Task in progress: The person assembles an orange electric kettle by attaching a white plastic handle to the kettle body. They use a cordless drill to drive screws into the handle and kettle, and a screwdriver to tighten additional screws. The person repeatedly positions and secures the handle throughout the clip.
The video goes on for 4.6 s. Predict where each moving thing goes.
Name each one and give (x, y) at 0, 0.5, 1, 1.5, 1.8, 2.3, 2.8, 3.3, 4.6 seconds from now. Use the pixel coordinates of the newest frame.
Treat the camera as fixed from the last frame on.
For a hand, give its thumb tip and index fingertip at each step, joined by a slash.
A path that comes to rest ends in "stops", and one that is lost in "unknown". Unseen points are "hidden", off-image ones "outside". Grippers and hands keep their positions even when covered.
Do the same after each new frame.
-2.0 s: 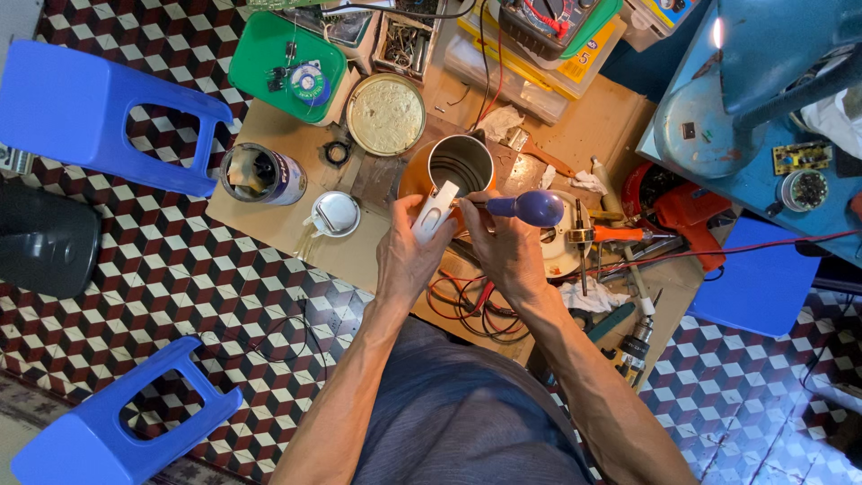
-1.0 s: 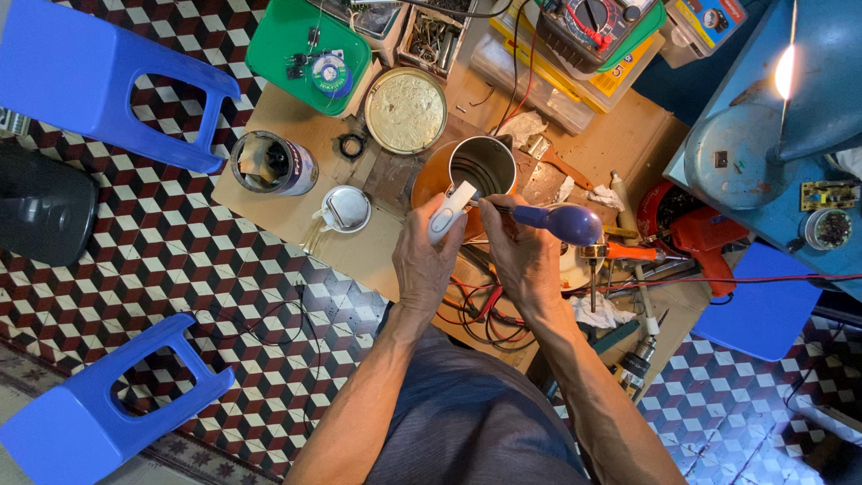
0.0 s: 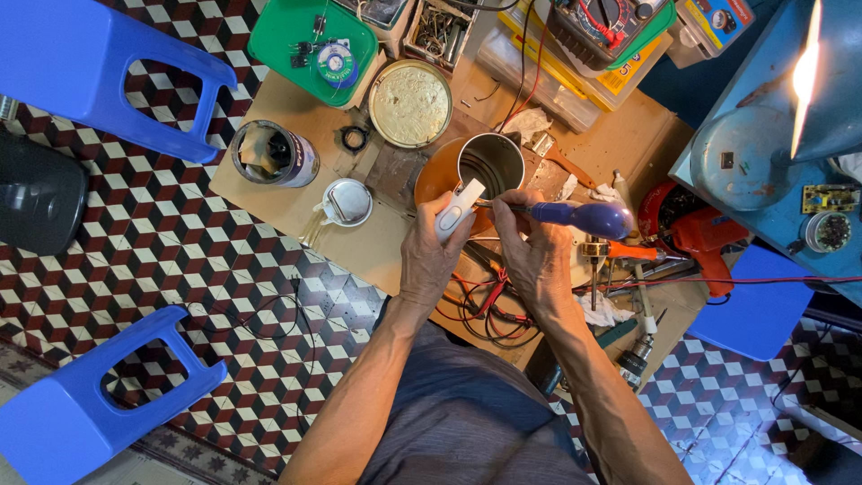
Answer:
purple-handled screwdriver: (572, 216) (556, 224) (549, 179) (563, 189) (558, 182) (561, 178) (557, 180) (552, 203) (562, 208)
right hand: (496, 205)/(499, 201) (490, 215)/(491, 202) (490, 203)/(495, 186) (489, 205)/(494, 195) (482, 196)/(492, 191) (482, 198)/(494, 188) (482, 194)/(498, 192) (482, 207)/(492, 206) (483, 205)/(492, 214)

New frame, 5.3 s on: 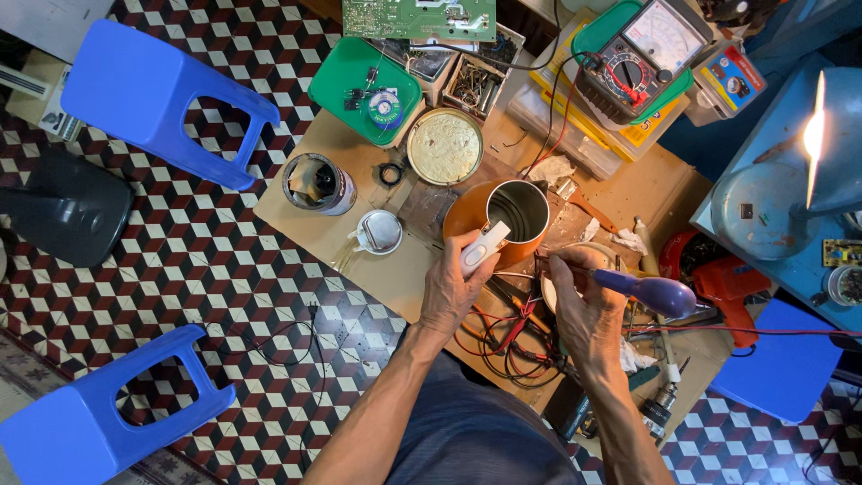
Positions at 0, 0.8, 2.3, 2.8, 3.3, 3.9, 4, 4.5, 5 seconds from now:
orange kettle with white handle: (494, 222) (495, 216) (500, 211) (504, 210) (506, 211) (508, 211) (509, 212) (512, 215) (517, 216)
purple-handled screwdriver: (630, 287) (587, 262) (547, 221) stops
left hand: (496, 259)/(475, 237) (509, 262)/(483, 236) (444, 172)/(446, 168) (448, 181)/(449, 175) (473, 170)/(471, 166) (496, 222)/(495, 216) (498, 224)/(494, 218) (498, 229)/(490, 233) (498, 230)/(491, 235)
right hand: (554, 262)/(554, 254) (540, 294)/(534, 294) (488, 272)/(508, 272) (491, 273)/(512, 270) (488, 275)/(509, 269) (488, 277)/(508, 273) (488, 278)/(509, 271) (491, 280)/(513, 269) (493, 282)/(516, 273)

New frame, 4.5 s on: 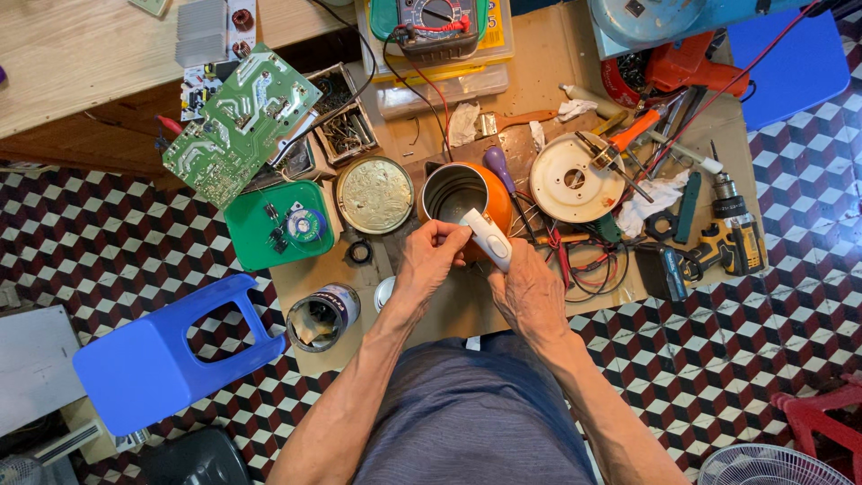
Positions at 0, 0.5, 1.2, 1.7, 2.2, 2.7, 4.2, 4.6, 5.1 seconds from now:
yellow and black cordless drill: (725, 244) (725, 244) (725, 244) (725, 244) (725, 244) (725, 244) (655, 242) (654, 226) (646, 223)
left hand: (466, 230)/(464, 235) (467, 231)/(467, 236) (473, 233)/(469, 235) (464, 232)/(459, 232) (491, 267)/(472, 253) (480, 253)/(465, 247) (499, 251)/(472, 242) (502, 249)/(474, 237) (506, 249)/(477, 239)
right hand: (500, 271)/(507, 249) (503, 271)/(512, 249) (503, 271)/(513, 250) (491, 273)/(503, 256) (478, 285)/(488, 273) (694, 263)/(688, 268) (632, 284)/(635, 245) (631, 274)/(643, 238) (625, 272)/(634, 239)

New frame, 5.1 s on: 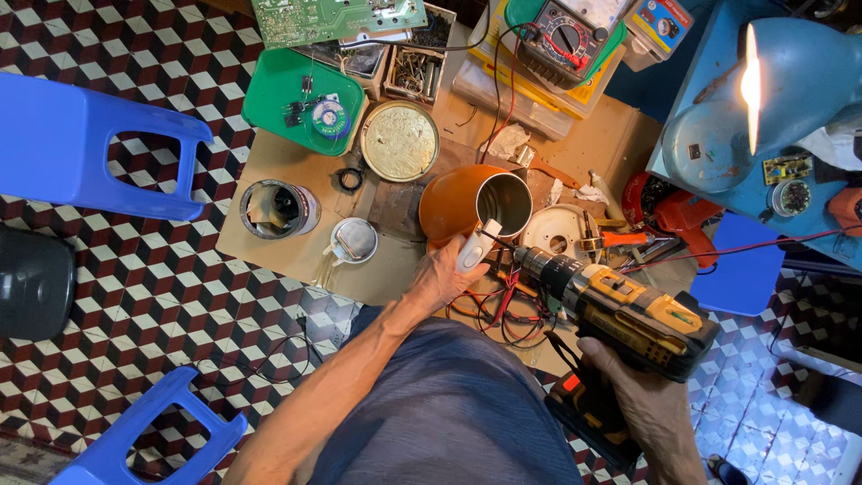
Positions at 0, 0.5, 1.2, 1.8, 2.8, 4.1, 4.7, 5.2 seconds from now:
yellow and black cordless drill: (626, 318) (619, 315) (605, 313) (588, 286) (584, 283) (576, 283) (639, 312) (617, 300)
left hand: (486, 269)/(465, 246) (485, 269)/(466, 247) (486, 268)/(470, 244) (487, 272)/(473, 243) (489, 282)/(478, 243) (489, 265)/(470, 242) (482, 242)/(451, 230) (482, 237)/(452, 230)
right hand: (587, 344)/(601, 324) (578, 341)/(592, 328) (560, 341)/(573, 312) (555, 322)/(561, 280) (551, 319)/(551, 287) (561, 316)/(572, 293) (593, 336)/(599, 328) (574, 323)/(580, 325)

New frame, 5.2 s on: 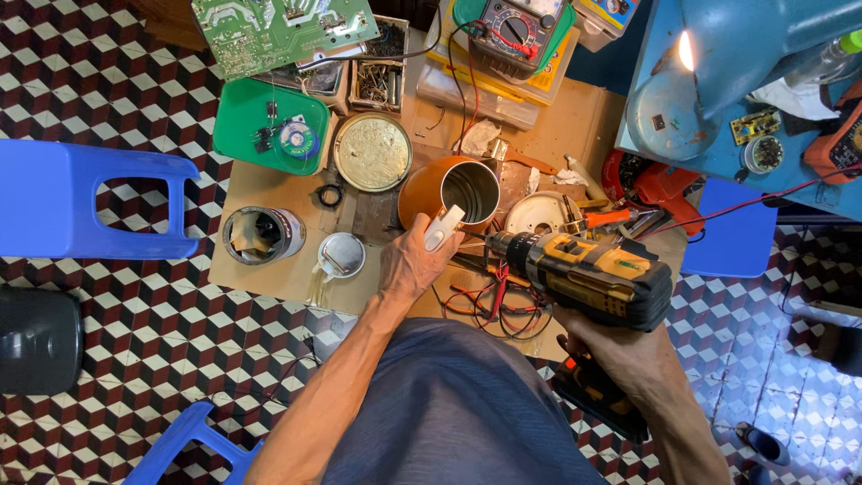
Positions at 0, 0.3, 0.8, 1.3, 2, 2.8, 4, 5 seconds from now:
orange kettle with white handle: (448, 198) (449, 198) (447, 199) (447, 199) (446, 198) (450, 202) (474, 207) (453, 222)
yellow and black cordless drill: (593, 279) (588, 277) (587, 274) (556, 257) (554, 257) (675, 389) (622, 329) (622, 329)
left hand: (461, 237)/(431, 234) (459, 236)/(432, 231) (459, 237)/(431, 233) (459, 239)/(432, 235) (459, 239)/(433, 235) (443, 228)/(418, 226) (486, 257)/(455, 242) (489, 276)/(466, 249)
right hand: (556, 308)/(564, 309) (551, 307)/(558, 304) (549, 305)/(555, 297) (537, 289)/(523, 246) (529, 294)/(517, 246) (658, 378)/(662, 361) (555, 290)/(556, 279) (481, 242)/(473, 252)

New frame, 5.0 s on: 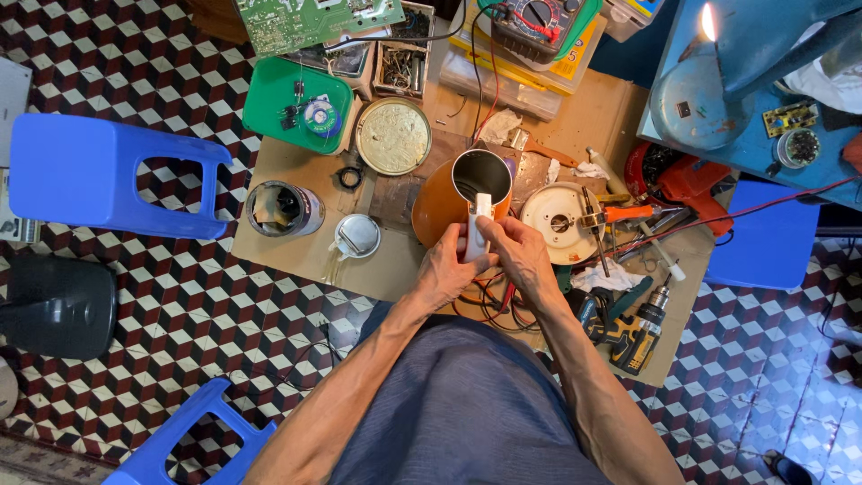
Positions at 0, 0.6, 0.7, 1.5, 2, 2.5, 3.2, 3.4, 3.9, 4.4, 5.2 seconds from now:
orange kettle with white handle: (462, 202) (461, 201) (460, 201) (432, 246) (438, 262) (423, 272) (377, 217) (377, 207) (433, 196) (495, 179) (491, 178)
left hand: (494, 258)/(475, 232) (485, 257)/(471, 232) (486, 254)/(471, 231) (373, 217)/(384, 213) (454, 289)/(455, 253) (430, 263)/(420, 274) (405, 221)/(391, 236) (399, 210)/(388, 227) (456, 204)/(438, 211) (510, 185)/(486, 191) (517, 195)/(494, 197)
right hand: (487, 222)/(481, 234) (482, 242)/(477, 236) (487, 242)/(478, 235) (469, 269)/(469, 239) (478, 281)/(467, 252) (454, 261)/(437, 222) (421, 169)/(431, 166) (424, 169)/(427, 167) (534, 168)/(534, 175) (560, 194)/(551, 190) (531, 199)/(526, 199)

